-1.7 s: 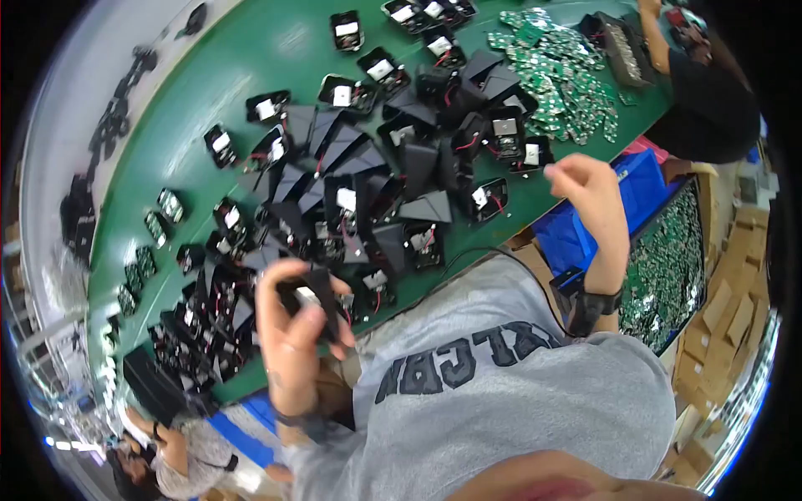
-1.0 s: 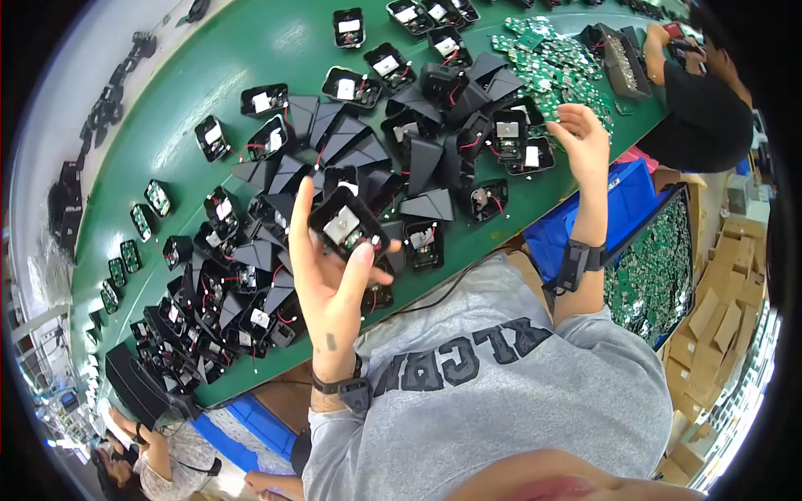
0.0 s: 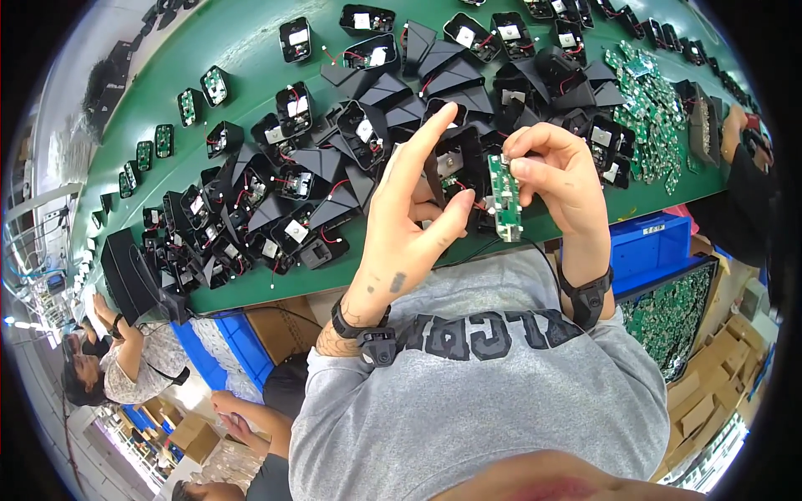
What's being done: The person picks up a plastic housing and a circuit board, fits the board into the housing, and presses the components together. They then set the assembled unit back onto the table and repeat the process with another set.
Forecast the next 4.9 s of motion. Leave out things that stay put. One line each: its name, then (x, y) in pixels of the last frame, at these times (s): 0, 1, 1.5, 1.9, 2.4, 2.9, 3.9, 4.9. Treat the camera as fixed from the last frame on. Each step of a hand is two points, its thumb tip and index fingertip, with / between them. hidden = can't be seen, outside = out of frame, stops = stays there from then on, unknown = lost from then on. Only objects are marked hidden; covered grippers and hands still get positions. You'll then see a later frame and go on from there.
black plastic housing: (454, 169) (456, 188) (439, 170) (455, 176) (460, 191) (461, 200) (443, 177) (475, 184)
green circuit board: (504, 197) (479, 186) (481, 172) (500, 171) (505, 180) (508, 190) (486, 200) (478, 188)
left hand: (468, 199)/(444, 110) (485, 217)/(451, 126) (473, 195)/(453, 154) (472, 194)/(477, 169) (469, 205)/(501, 188) (477, 208)/(507, 198) (458, 185)/(447, 121) (481, 205)/(455, 124)
right hand: (513, 167)/(508, 149) (501, 182)/(502, 159) (493, 186)/(487, 163) (489, 196)/(484, 193) (498, 196)/(490, 197) (487, 198)/(489, 188) (505, 184)/(502, 176) (497, 179)/(496, 129)

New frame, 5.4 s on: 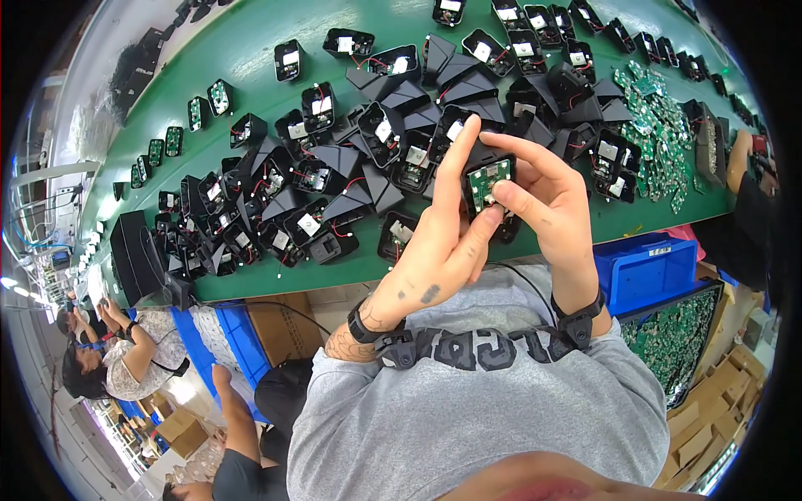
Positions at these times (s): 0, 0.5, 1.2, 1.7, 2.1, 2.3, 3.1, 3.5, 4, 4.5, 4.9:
black plastic housing: (489, 183) (509, 192) (229, 85) (229, 95) (229, 116) stops
green circuit board: (490, 185) (509, 192) (230, 82) (229, 92) (229, 114) stops
black plastic housing: (288, 60) (288, 60) (288, 60) (265, 69) (392, 145) (412, 172) (419, 173) (422, 173) (448, 179) (443, 185) (443, 189)
green circuit board: hidden hidden hidden (622, 103) (528, 174) (499, 191) (476, 194) (469, 198) (469, 184) stops
left hand: (494, 212)/(464, 125) (488, 210)/(485, 150) (242, 88)/(231, 74) (284, 67)/(274, 51) (384, 123)/(373, 103) (441, 170)/(420, 121) (447, 177)/(426, 133) (450, 179)/(426, 134) (466, 184)/(448, 138) (465, 190)/(435, 146) (458, 190)/(426, 154)
right hand: (498, 188)/(488, 137) (495, 191)/(487, 144) (639, 125)/(652, 131) (630, 126)/(636, 108) (542, 195)/(514, 184) (512, 212)/(491, 207) (492, 218)/(487, 211) (491, 216)/(490, 200) (497, 209)/(502, 184) (495, 184)/(508, 166) (479, 206)/(482, 188)

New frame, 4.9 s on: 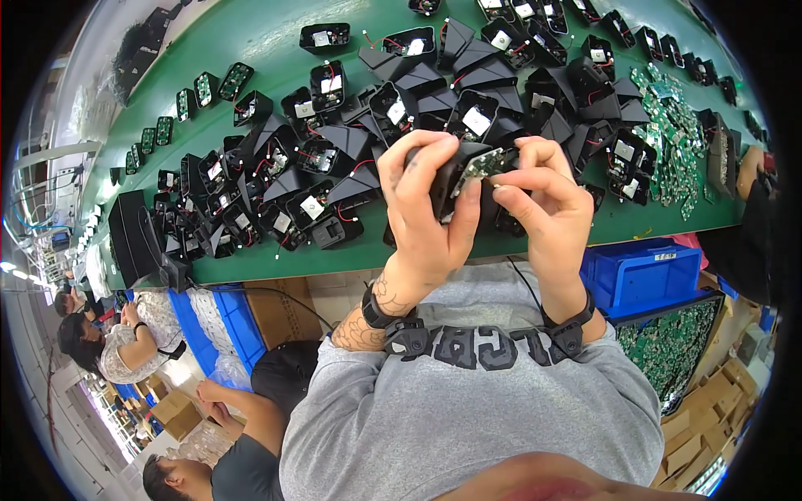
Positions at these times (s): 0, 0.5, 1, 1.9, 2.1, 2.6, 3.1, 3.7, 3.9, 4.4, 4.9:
black plastic housing: (459, 178) (456, 186) (456, 194) (461, 203) (465, 204) (454, 204) (455, 210) (457, 184) (468, 195) (468, 186) (490, 188)
green circuit board: (485, 168) (490, 183) (493, 191) (496, 201) (501, 200) (482, 196) (487, 206) (488, 190) (506, 197) (483, 198) (489, 192)
left hand: (473, 180)/(443, 139) (485, 195)/(461, 163) (489, 208)/(471, 177) (491, 216)/(469, 181) (493, 216)/(476, 180) (471, 207)/(442, 157) (485, 220)/(466, 175) (485, 217)/(447, 144) (477, 234)/(472, 159) (453, 204)/(460, 131) (485, 214)/(463, 127)
right hand: (494, 198)/(498, 179) (488, 203)/(494, 195) (493, 210)/(502, 205) (493, 210)/(495, 167) (496, 210)/(496, 169) (490, 217)/(489, 175) (491, 220)/(497, 182) (504, 212)/(512, 193) (516, 210)/(517, 196) (497, 209)/(511, 190) (506, 194)/(504, 138)

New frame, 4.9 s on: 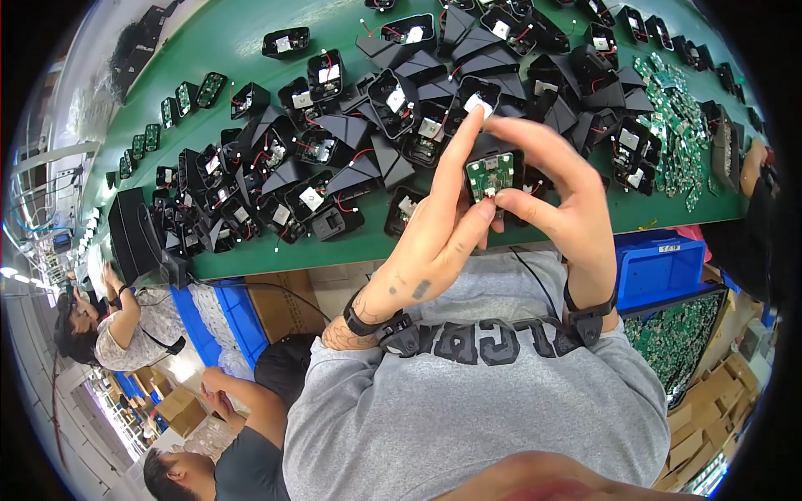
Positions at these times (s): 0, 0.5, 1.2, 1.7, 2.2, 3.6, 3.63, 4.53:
black plastic housing: (493, 175) (507, 179) (256, 88) (235, 71) (212, 85) stops
green circuit board: (491, 179) (506, 180) (253, 84) (233, 69) (211, 84) stops
black plastic housing: (286, 43) (286, 43) (286, 43) (286, 43) (290, 46) (447, 150) (448, 152) (515, 196)
green circuit board: hidden hidden hidden hidden (590, 128) (460, 202) (459, 210) (465, 167)
left hand: (487, 204)/(463, 115) (493, 205)/(489, 126) (262, 114)/(238, 73) (245, 69)/(232, 55) (300, 42)/(286, 33) (444, 154)/(447, 125) (444, 154)/(448, 126) (460, 196)/(449, 128)
right hand: (509, 183)/(505, 126) (510, 187)/(504, 132) (683, 141)/(682, 141) (684, 147)/(684, 148) (622, 130)/(621, 107) (481, 178)/(477, 156) (481, 182)/(477, 159) (487, 156)/(487, 127)

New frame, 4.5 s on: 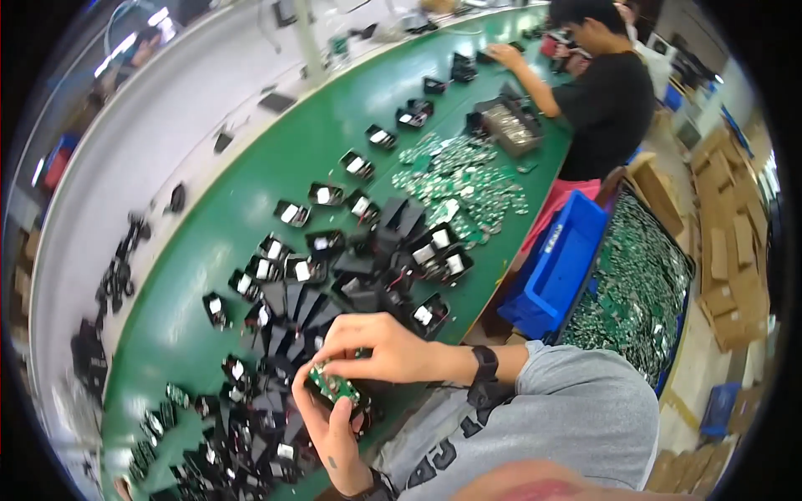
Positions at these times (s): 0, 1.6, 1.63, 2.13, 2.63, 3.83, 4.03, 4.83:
black plastic housing: (333, 398) (306, 374) (306, 375) (310, 373) (322, 375) (330, 375) (331, 378) (340, 372)
green circuit board: (333, 383) (335, 362) (336, 362) (345, 360) (347, 348) (349, 357) (348, 359) (360, 367)
left hand: (344, 399)/(315, 364) (348, 366)/(316, 354) (348, 367)/(316, 355) (345, 364)/(328, 351) (350, 367)/(335, 354) (362, 374)/(330, 341) (363, 380)/(323, 342) (352, 377)/(322, 337)
right hand: (336, 371)/(323, 357) (351, 358)/(341, 350) (351, 358)/(341, 349) (355, 360)/(350, 355) (358, 356)/(348, 360) (355, 357)/(348, 342) (359, 352)/(356, 345) (364, 359)/(362, 349)

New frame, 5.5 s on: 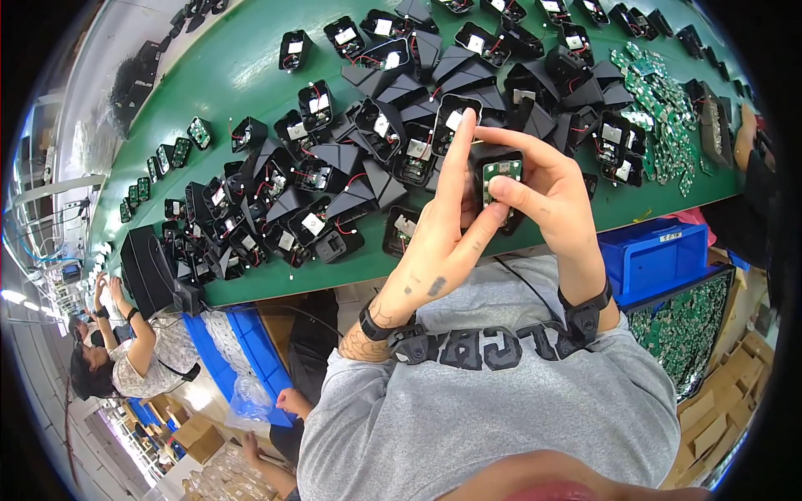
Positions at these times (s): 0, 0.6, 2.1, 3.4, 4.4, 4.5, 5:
black plastic housing: (294, 50) (294, 50) (267, 72) (427, 191) (424, 169) (422, 170) (427, 179)
green circuit board: hidden hidden (661, 115) (532, 126) (465, 215) (467, 216) (474, 192)
left hand: (500, 207)/(457, 120) (498, 210)/(509, 161) (256, 77)/(252, 61) (431, 201)/(401, 137) (440, 186)/(399, 120) (437, 188)/(397, 119) (435, 191)/(406, 130)
right hand: (491, 188)/(481, 132) (493, 200)/(485, 154) (650, 121)/(653, 114) (530, 150)/(527, 131) (476, 233)/(481, 227) (476, 237)/(484, 228) (479, 212)/(463, 202)

